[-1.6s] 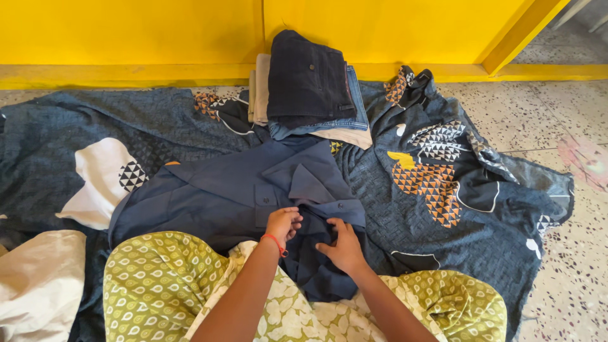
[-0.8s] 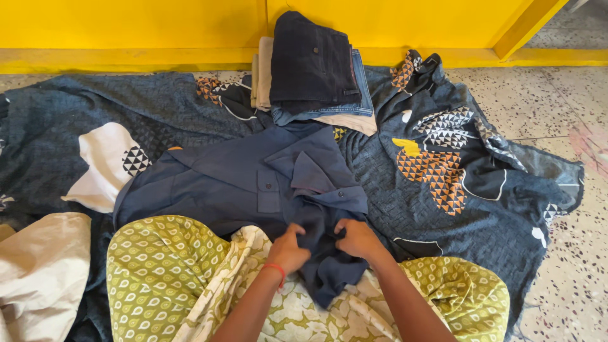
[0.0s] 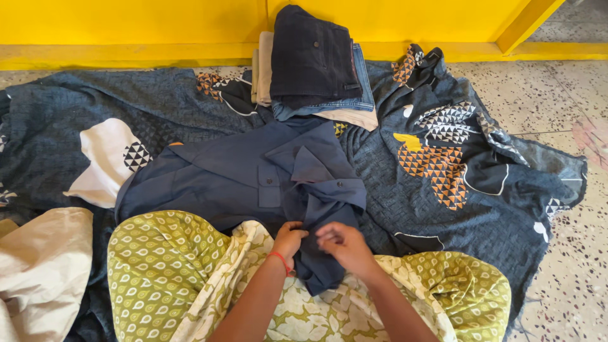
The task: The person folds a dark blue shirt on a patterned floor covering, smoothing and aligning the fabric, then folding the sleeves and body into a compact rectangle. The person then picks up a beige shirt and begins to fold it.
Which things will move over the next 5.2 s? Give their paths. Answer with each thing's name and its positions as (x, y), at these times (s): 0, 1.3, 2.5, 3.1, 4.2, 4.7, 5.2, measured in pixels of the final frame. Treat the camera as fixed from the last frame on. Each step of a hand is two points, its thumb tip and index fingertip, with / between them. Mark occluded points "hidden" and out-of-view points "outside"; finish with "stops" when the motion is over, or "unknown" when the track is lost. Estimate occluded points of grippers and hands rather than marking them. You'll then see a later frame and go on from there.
dark blue shirt: (255, 182) (271, 186) (306, 187) (303, 188) (293, 190) (294, 191) (305, 189)
left hand: (307, 230)/(304, 223) (309, 236)/(309, 219) (390, 180)/(381, 169) (364, 216)/(360, 183) (376, 223)/(364, 184) stops
right hand: (321, 243)/(319, 236) (427, 213)/(440, 208) (436, 183)/(450, 182) (414, 229)/(413, 230) (423, 171)/(433, 173) (431, 171)/(439, 172) (412, 187)/(419, 185)

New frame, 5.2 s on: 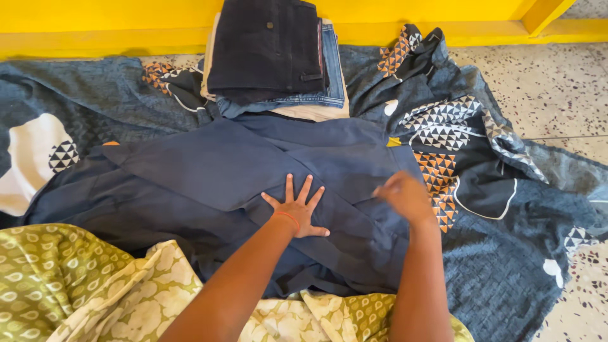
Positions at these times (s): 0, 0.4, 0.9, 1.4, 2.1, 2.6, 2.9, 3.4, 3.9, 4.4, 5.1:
dark blue shirt: (242, 193) (242, 191) (248, 193) (246, 192) (250, 193) (248, 191) (246, 192) (244, 194) (245, 194) (243, 197) (217, 188)
left hand: (328, 235)/(322, 188) (328, 220)/(314, 169) (330, 234)/(309, 182) (328, 233)/(309, 183) (384, 292)/(392, 251) (372, 220)/(367, 220) (345, 194)/(346, 202) (355, 198)/(356, 205) (388, 228)/(369, 221) (370, 193)/(359, 175) (365, 207)/(365, 192)
right hand: (378, 193)/(390, 191) (387, 226)/(388, 225) (404, 228)/(419, 225) (403, 216)/(415, 221) (418, 208)/(422, 213) (420, 205)/(425, 209) (413, 197)/(407, 226) (391, 219)/(389, 214) (399, 215)/(389, 205) (399, 193)/(387, 232) (404, 188)/(374, 200)

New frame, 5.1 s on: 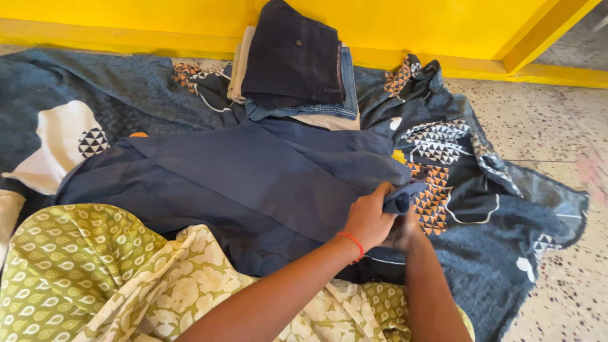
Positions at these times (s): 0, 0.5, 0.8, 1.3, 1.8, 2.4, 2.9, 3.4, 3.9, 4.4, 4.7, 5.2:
dark blue shirt: (249, 190) (234, 185) (231, 185) (220, 175) (206, 182) (205, 187) (199, 185) (199, 183) (193, 186) stops
left hand: (395, 208)/(394, 196) (367, 191)/(362, 185) (364, 189)/(363, 174) (252, 205)/(264, 196) (245, 227)/(220, 212) (235, 217)/(225, 210) (222, 243)/(206, 232) (230, 239)/(228, 219) (233, 230)/(234, 217) (233, 238)/(232, 223) (240, 228)/(236, 222) (228, 243)/(243, 213)
right hand: (410, 200)/(381, 211) (388, 166)/(369, 171) (374, 162)/(367, 174) (317, 131)/(331, 134) (258, 174)/(266, 162) (307, 245)/(306, 200) (308, 272)/(302, 261) (237, 205)/(241, 202) (245, 235)/(252, 226) (245, 221)/(252, 211) (222, 287)/(230, 267) (216, 292)/(222, 287)

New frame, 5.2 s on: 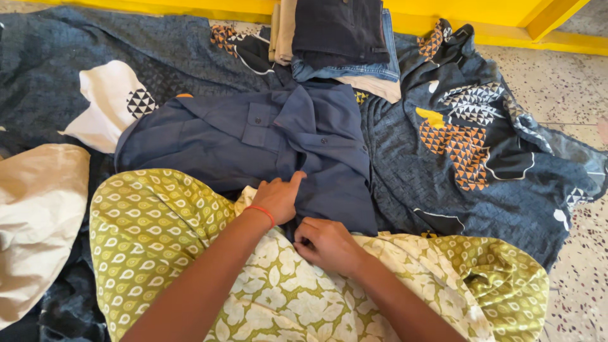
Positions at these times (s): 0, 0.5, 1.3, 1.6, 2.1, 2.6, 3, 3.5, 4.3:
dark blue shirt: (261, 149) (261, 151) (250, 150) (252, 149) (253, 148) (247, 142) (243, 144) (243, 141) (266, 145)
left hand: (288, 207)/(301, 178) (292, 215)/(291, 207) (285, 155)/(275, 143) (275, 179)/(269, 166) (275, 149)/(258, 135) (267, 144)/(252, 123) (265, 143)/(250, 118) (266, 146)/(242, 120) (271, 156)/(269, 154)
right hand: (297, 247)/(302, 243) (368, 232)/(365, 224) (288, 182)/(286, 176) (296, 198)/(293, 196) (290, 126)/(294, 118) (291, 105)/(291, 99) (282, 118)/(288, 108) (292, 100)/(298, 84) (287, 187)/(291, 179)

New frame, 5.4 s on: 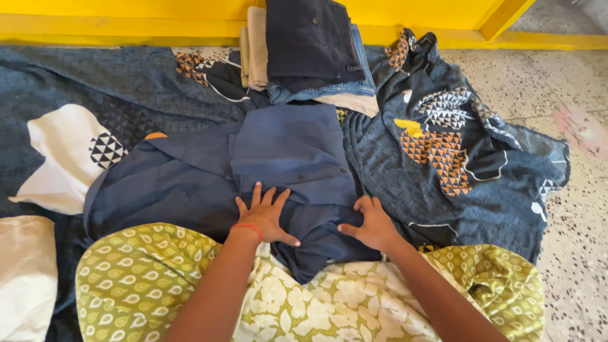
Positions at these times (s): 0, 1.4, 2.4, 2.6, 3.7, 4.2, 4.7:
dark blue shirt: (249, 181) (265, 186) (262, 188) (265, 187) (247, 188) (260, 180) (259, 173)
left hand: (296, 247)/(286, 189) (350, 276)/(336, 272) (343, 172)/(343, 168) (346, 171)/(349, 163) (266, 120)/(259, 109) (306, 169)/(300, 161) (298, 210)/(290, 176)
right hand: (342, 226)/(355, 207) (392, 263)/(381, 259) (361, 252)/(366, 240) (364, 256)/(367, 244) (324, 130)/(324, 129) (319, 175)/(321, 167) (327, 217)/(321, 188)

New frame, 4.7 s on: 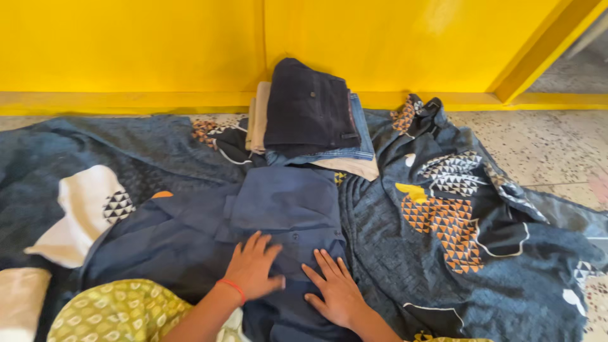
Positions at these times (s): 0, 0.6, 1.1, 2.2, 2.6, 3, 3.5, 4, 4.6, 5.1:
dark blue shirt: (242, 245) (246, 241) (243, 239) (262, 243) (297, 245) (311, 251) (307, 258) (311, 264) (312, 262) (305, 265)
left hand: (280, 286)/(276, 248) (268, 319)/(270, 253) (209, 222)/(199, 210) (199, 172)/(203, 169) (343, 199)/(339, 188) (273, 229)/(273, 214) (274, 305)/(267, 235) (272, 262)/(245, 242) (277, 259)/(277, 251) (272, 255)/(265, 261)
right hand: (307, 297)/(303, 264) outside/(291, 341) (274, 282)/(259, 234) (266, 266)/(264, 225) (350, 202)/(336, 206) (373, 209)/(381, 200) (313, 291)/(309, 250) (343, 262)/(356, 279) (340, 252)/(349, 256) (333, 259)/(346, 265)

